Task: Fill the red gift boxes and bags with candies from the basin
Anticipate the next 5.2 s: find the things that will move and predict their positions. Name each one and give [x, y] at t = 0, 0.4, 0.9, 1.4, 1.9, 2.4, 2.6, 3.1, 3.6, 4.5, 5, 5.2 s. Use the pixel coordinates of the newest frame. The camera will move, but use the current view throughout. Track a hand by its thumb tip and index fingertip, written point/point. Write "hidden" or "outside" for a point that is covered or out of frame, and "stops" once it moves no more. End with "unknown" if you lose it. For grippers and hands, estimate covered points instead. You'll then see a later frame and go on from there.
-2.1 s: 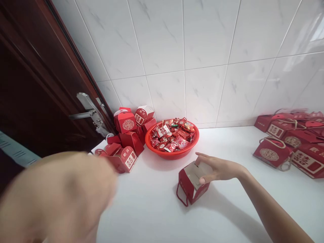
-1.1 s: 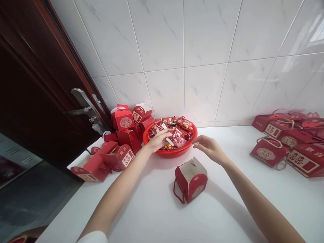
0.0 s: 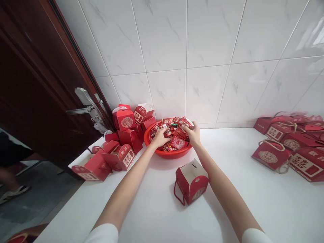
bunch of red and white candy packets: [187, 124] [187, 124] [181, 127] [179, 128] [177, 129] [175, 130] [175, 131] [174, 132] [179, 127] stops
left hand: [169, 139]/[171, 130] [169, 137]/[171, 131] [165, 127]/[167, 125] [171, 133]/[172, 130] [171, 133]/[172, 131] [171, 130]/[167, 131] [171, 129]/[169, 132] [170, 129]/[169, 133] [167, 136]/[169, 132] [165, 131]/[166, 128] [165, 136]/[166, 129] [164, 137]/[166, 129]
right hand: [182, 124]/[188, 124] [182, 125]/[185, 123] [176, 130]/[178, 127] [172, 129]/[173, 127] [171, 131]/[176, 128] [169, 135]/[173, 129] [169, 137]/[171, 130] [169, 136]/[170, 130] [174, 128]/[178, 126] stops

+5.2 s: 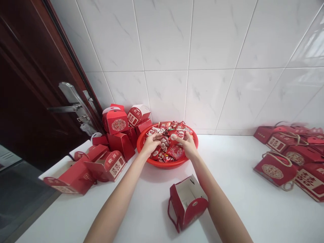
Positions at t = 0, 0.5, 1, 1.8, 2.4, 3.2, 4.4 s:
bunch of red and white candy packets: [178, 135] [179, 136] [178, 136] [182, 135] [183, 134] [200, 134] [209, 142]
small handful of red wrapped candies: hidden hidden hidden [164, 144] [163, 140] [175, 155] [184, 165]
left hand: [161, 144]/[163, 135] [161, 137]/[158, 133] [162, 133]/[160, 132] [166, 149]/[167, 149] [169, 144]/[168, 136] [173, 163]/[173, 156] [180, 159]/[183, 156]
right hand: [173, 135]/[179, 134] [173, 135]/[177, 134] [173, 137]/[174, 134] [176, 135]/[177, 132] [178, 134]/[179, 132] [195, 133]/[195, 131] [195, 145]/[197, 140]

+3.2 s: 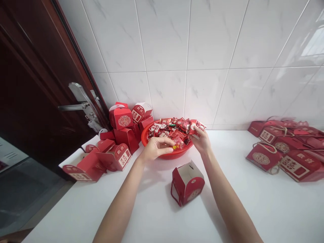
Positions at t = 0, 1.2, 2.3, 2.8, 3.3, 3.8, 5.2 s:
bunch of red and white candy packets: [197, 127] [204, 131] [200, 134] [190, 141] [185, 139] [190, 149] [190, 172]
small handful of red wrapped candies: [176, 144] [183, 151] [183, 149] [173, 146] [169, 145] hidden hidden
left hand: [175, 150]/[174, 146] [181, 146]/[183, 144] [188, 152]/[191, 150] [187, 143]/[186, 136] [182, 142]/[179, 139] [185, 168]/[179, 181] [189, 194]/[186, 173]
right hand: [193, 126]/[193, 125] [192, 134]/[194, 130] [191, 135]/[191, 132] [187, 140]/[183, 135] [186, 143]/[183, 139] [190, 152]/[187, 146] [194, 171]/[186, 168]

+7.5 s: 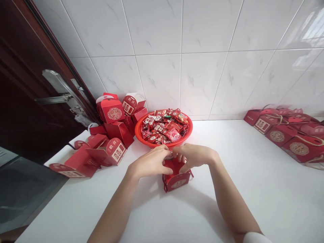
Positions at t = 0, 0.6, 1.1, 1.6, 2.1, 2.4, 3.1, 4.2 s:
red gift box with rope handles: [176, 175] [176, 175] [176, 175] [176, 175] [176, 175] [176, 174] [180, 175] [184, 191]
left hand: [172, 172]/[174, 163] [174, 165]/[168, 171] [167, 172]/[165, 167] [169, 173]/[161, 164] [169, 173]/[164, 163] [169, 173]/[165, 162] [173, 167]/[168, 159] [184, 188]/[180, 156]
right hand: [178, 177]/[174, 163] [179, 176]/[183, 164] [181, 174]/[180, 159] [179, 178]/[182, 159] [182, 172]/[181, 159] [186, 163]/[182, 158] [195, 166]/[195, 159] [185, 166]/[188, 170]

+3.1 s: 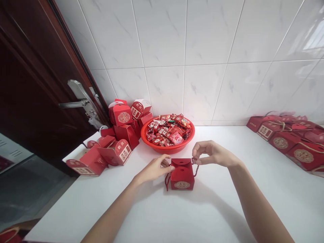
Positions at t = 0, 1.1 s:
red gift box with rope handles: [182, 175] [185, 187]
left hand: [175, 168]/[171, 161] [184, 182]/[182, 155]
right hand: [195, 165]/[196, 159] [186, 165]/[189, 169]

